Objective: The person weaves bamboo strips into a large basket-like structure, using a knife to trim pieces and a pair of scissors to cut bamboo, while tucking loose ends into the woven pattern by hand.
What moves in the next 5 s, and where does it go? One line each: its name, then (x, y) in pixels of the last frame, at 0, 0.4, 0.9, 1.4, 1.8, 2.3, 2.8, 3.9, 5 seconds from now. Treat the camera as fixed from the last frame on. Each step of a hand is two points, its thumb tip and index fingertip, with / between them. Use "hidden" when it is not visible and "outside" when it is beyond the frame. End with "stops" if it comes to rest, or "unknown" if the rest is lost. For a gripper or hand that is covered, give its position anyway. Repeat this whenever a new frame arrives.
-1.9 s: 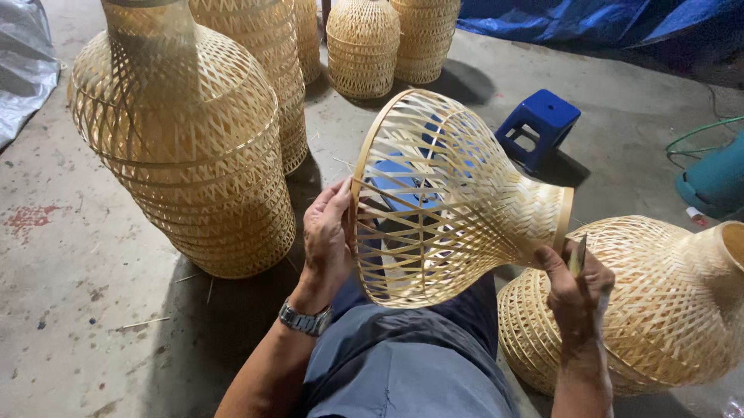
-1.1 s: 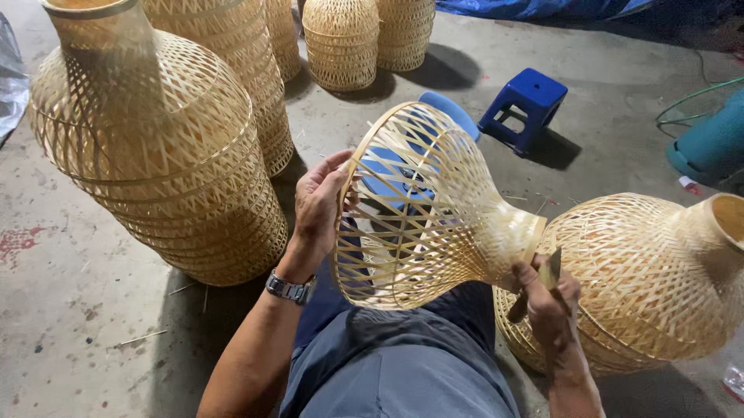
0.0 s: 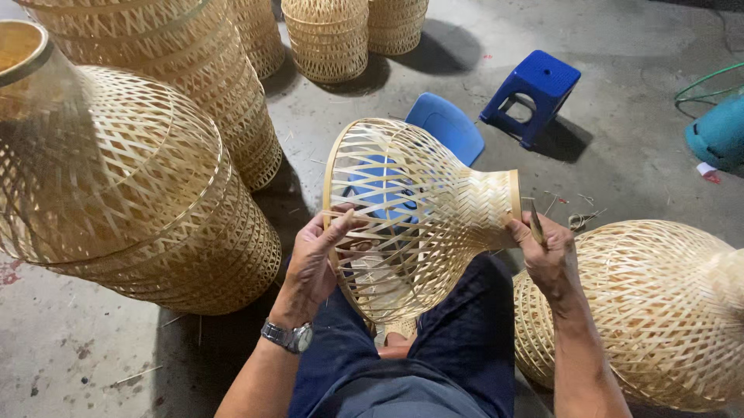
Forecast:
woven bamboo funnel-shaped basket: (413, 217) (403, 233) (391, 247) (393, 249) (393, 249) (391, 250) (397, 241) (407, 240) (409, 243)
wooden-handled knife: (537, 230) (523, 225) (513, 235) (517, 241) (518, 242) (517, 245) (524, 254) (537, 265) (541, 271)
left hand: (343, 216)/(353, 209) (324, 249)/(353, 230) (325, 272)/(345, 248) (327, 277)/(354, 255) (329, 275)/(356, 255) (323, 274)/(357, 253) (332, 258)/(337, 247) (320, 244)/(328, 244) (319, 245)/(334, 246)
right hand: (512, 222)/(504, 221) (497, 220)/(492, 215) (487, 232)/(484, 226) (488, 238)/(487, 233) (488, 239)/(486, 235) (487, 241)/(486, 236) (492, 243)/(492, 240) (507, 254)/(507, 251) (511, 256)/(511, 254)

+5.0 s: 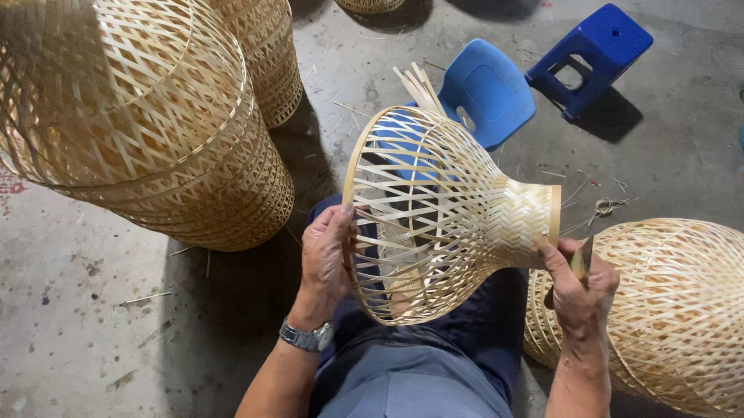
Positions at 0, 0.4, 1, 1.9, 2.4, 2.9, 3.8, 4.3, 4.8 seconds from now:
woven bamboo funnel-shaped basket: (439, 217) (433, 220) (430, 217) (409, 216) (408, 217) (379, 189) (370, 87) (344, 89) (339, 97)
wooden-handled knife: (578, 266) (571, 252) (566, 259) (477, 290) (462, 287) (503, 318) (448, 239) (409, 180) (409, 177)
left hand: (343, 207)/(358, 210) (357, 212)/(365, 212) (345, 199)/(356, 204) (334, 191)/(346, 189) (331, 197)/(341, 195) (291, 174)/(299, 172) (305, 97)/(308, 92) (304, 107)/(302, 99) (303, 116)/(298, 107)
right hand: (548, 245)/(546, 243) (539, 235)/(539, 229) (534, 244)/(530, 239) (429, 283)/(440, 236) (411, 280)/(429, 229) (519, 283)/(503, 271) (436, 232)/(447, 215) (405, 199)/(416, 180) (429, 191)/(435, 179)

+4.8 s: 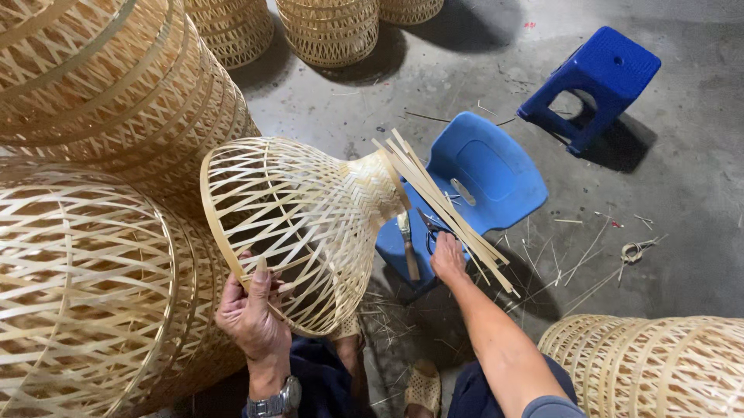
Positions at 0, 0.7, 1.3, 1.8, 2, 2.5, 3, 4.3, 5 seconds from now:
woven bamboo funnel-shaped basket: (305, 226) (318, 223) (365, 290) (396, 347) (409, 358) (433, 375) (428, 372) (415, 374) (407, 368)
black-handled scissors: (432, 231) (434, 279) outside outside outside outside outside outside outside
left hand: (259, 269)/(253, 255) (273, 266)/(264, 248) (277, 332)/(280, 309) (264, 388)/(279, 370) (263, 396)/(281, 380) outside/(314, 403) outside outside outside/(343, 412)
right hand: (435, 253)/(440, 236) (430, 281)/(433, 283) outside/(436, 414) outside outside outside outside outside outside

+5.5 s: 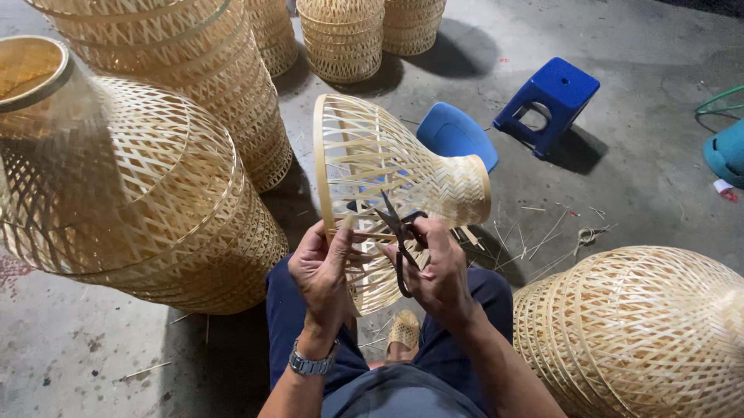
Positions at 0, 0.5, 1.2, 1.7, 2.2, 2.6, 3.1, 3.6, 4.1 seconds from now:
woven bamboo funnel-shaped basket: (389, 195) (388, 197) (346, 134) (329, 117) (314, 121) (320, 122) (316, 122) (319, 124) (334, 121)
black-handled scissors: (401, 235) (410, 240) (426, 300) (410, 217) (402, 207) stops
bundle of bamboo strips: (467, 233) (467, 233) (467, 233) (467, 233) (467, 233) (409, 131) (398, 127) (415, 156) (415, 156)
thin bamboo strip: hidden hidden hidden hidden hidden hidden hidden (424, 196) (453, 188)
left hand: (345, 230)/(348, 218) (324, 225)/(343, 217) (285, 173)/(303, 167) (293, 152)/(303, 149) (284, 156)/(290, 153) (287, 154)/(295, 152) (285, 154)/(294, 152) (290, 155)/(297, 151) (299, 154)/(308, 150)
right hand: (389, 252)/(411, 226) (397, 258)/(411, 235) (423, 303)/(430, 296) (408, 236)/(419, 231) (442, 226)/(445, 214) (450, 239)/(451, 230) (424, 248)/(427, 235) (447, 241)/(452, 244) (483, 251)/(480, 247)

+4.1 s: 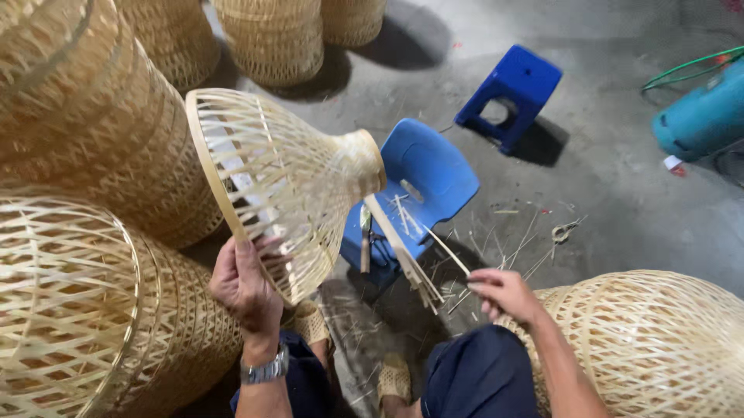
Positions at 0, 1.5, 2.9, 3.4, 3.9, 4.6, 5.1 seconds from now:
woven bamboo funnel-shaped basket: (285, 186) (381, 361) (216, 367) (195, 385) (172, 406) (249, 384) (355, 362)
thin bamboo strip: (445, 250) hidden (419, 228) (366, 224) (366, 224) (366, 224) hidden
left hand: (243, 243)/(256, 229) (267, 325)/(285, 294) outside unknown
right hand: (476, 288)/(470, 278) (732, 342)/(701, 340) (447, 233)/(449, 233) (425, 245)/(428, 248) (397, 256)/(402, 252) outside outside

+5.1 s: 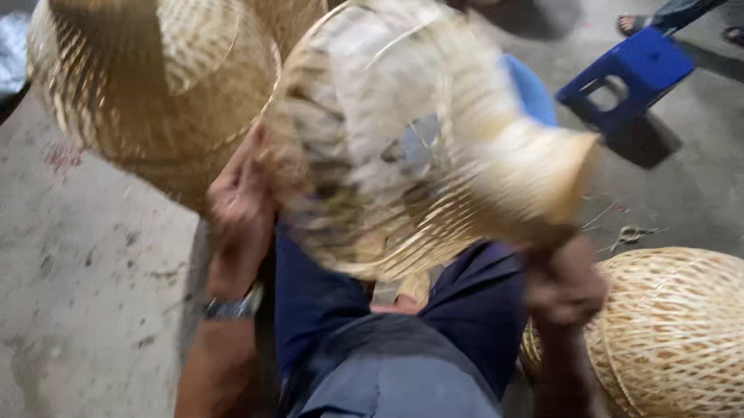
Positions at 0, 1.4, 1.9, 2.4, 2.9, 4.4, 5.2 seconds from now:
woven bamboo funnel-shaped basket: (418, 145) (550, 142) (436, 160) (449, 171) (457, 176) (413, 89) (393, 73)
left hand: (254, 160)/(260, 128) (310, 200)/(316, 186) (344, 144)/(358, 140) (366, 141)/(373, 136) (379, 144)/(384, 136) (311, 107)/(313, 99) (295, 130)/(302, 128)
right hand: (502, 280)/(514, 274) (622, 211)/(629, 201) (509, 219)/(506, 220) (498, 250)/(499, 245) (502, 260)/(497, 256) (383, 296)/(382, 281) (391, 263)/(393, 259)

